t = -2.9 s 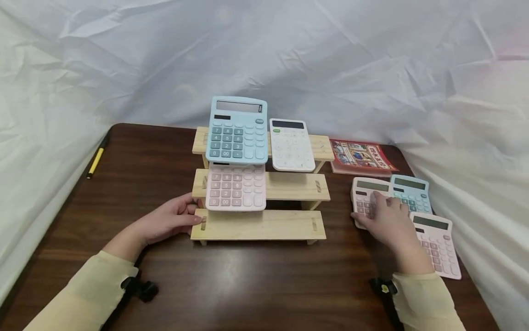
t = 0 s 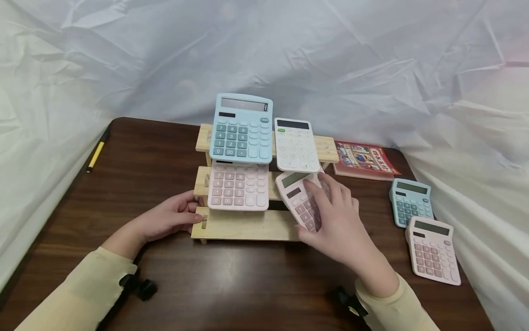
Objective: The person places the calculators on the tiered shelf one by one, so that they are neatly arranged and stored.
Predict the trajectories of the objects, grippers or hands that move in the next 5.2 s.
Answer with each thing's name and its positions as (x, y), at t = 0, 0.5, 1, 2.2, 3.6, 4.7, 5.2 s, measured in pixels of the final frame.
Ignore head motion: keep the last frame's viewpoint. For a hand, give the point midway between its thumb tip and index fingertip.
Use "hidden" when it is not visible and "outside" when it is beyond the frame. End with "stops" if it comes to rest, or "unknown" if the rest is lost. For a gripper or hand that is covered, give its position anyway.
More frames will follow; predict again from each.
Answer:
pink calculator: (306, 201) (302, 196) (301, 196) (295, 184) (293, 177) (294, 185) (294, 188)
right hand: (303, 206) (295, 200) (303, 213) (288, 200) (290, 191) (292, 203) (294, 205)

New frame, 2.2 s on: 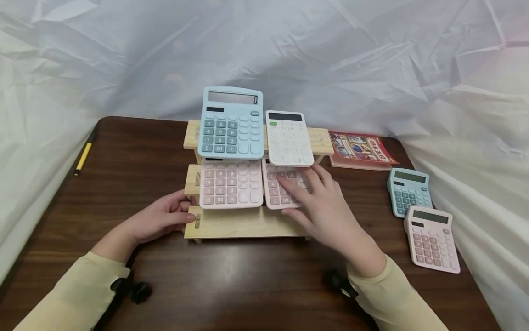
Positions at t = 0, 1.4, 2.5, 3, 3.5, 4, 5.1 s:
right hand: (282, 197) (284, 186) (286, 200) (288, 202) (293, 207) (291, 203) (293, 198)

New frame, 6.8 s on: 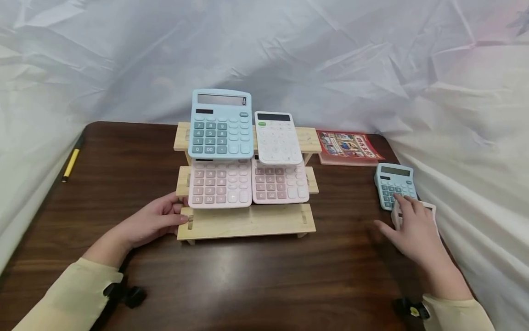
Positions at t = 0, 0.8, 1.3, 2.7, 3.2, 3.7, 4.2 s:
pink calculator: (417, 229) (416, 228) (415, 228) (391, 224) (379, 219) (369, 217) (355, 215)
right hand: (390, 211) (413, 223) (414, 225) (391, 221) (377, 217) (368, 216) (354, 215)

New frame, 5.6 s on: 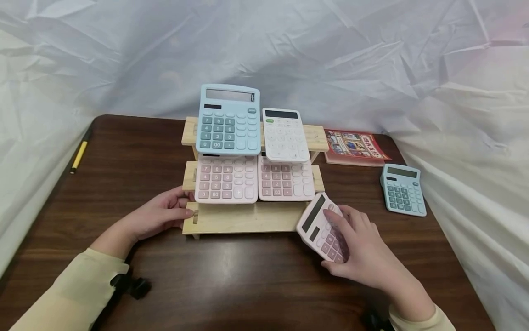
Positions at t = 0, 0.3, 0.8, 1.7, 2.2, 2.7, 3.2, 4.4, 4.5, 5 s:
pink calculator: (333, 233) (331, 234) (321, 240) (282, 234) (261, 231) (239, 229) (234, 226) stops
right hand: (326, 240) (325, 242) (316, 247) (280, 241) (260, 239) (237, 236) (233, 234) (241, 240) stops

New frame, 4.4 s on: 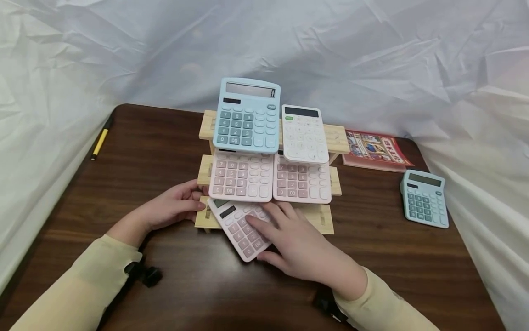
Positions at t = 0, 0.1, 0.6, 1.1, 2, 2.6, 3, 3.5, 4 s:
pink calculator: (244, 224) (244, 224) (245, 224) (245, 222) (238, 212) stops

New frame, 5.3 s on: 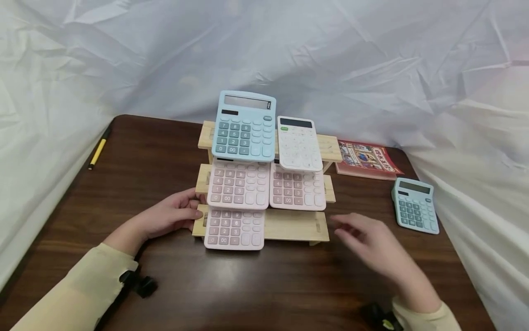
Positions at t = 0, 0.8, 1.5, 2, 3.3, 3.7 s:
light blue calculator: (416, 206) (416, 205) (415, 206) (412, 206) (365, 230) (352, 237)
right hand: (337, 226) (419, 193) (415, 197) (411, 200) (361, 232) (347, 243)

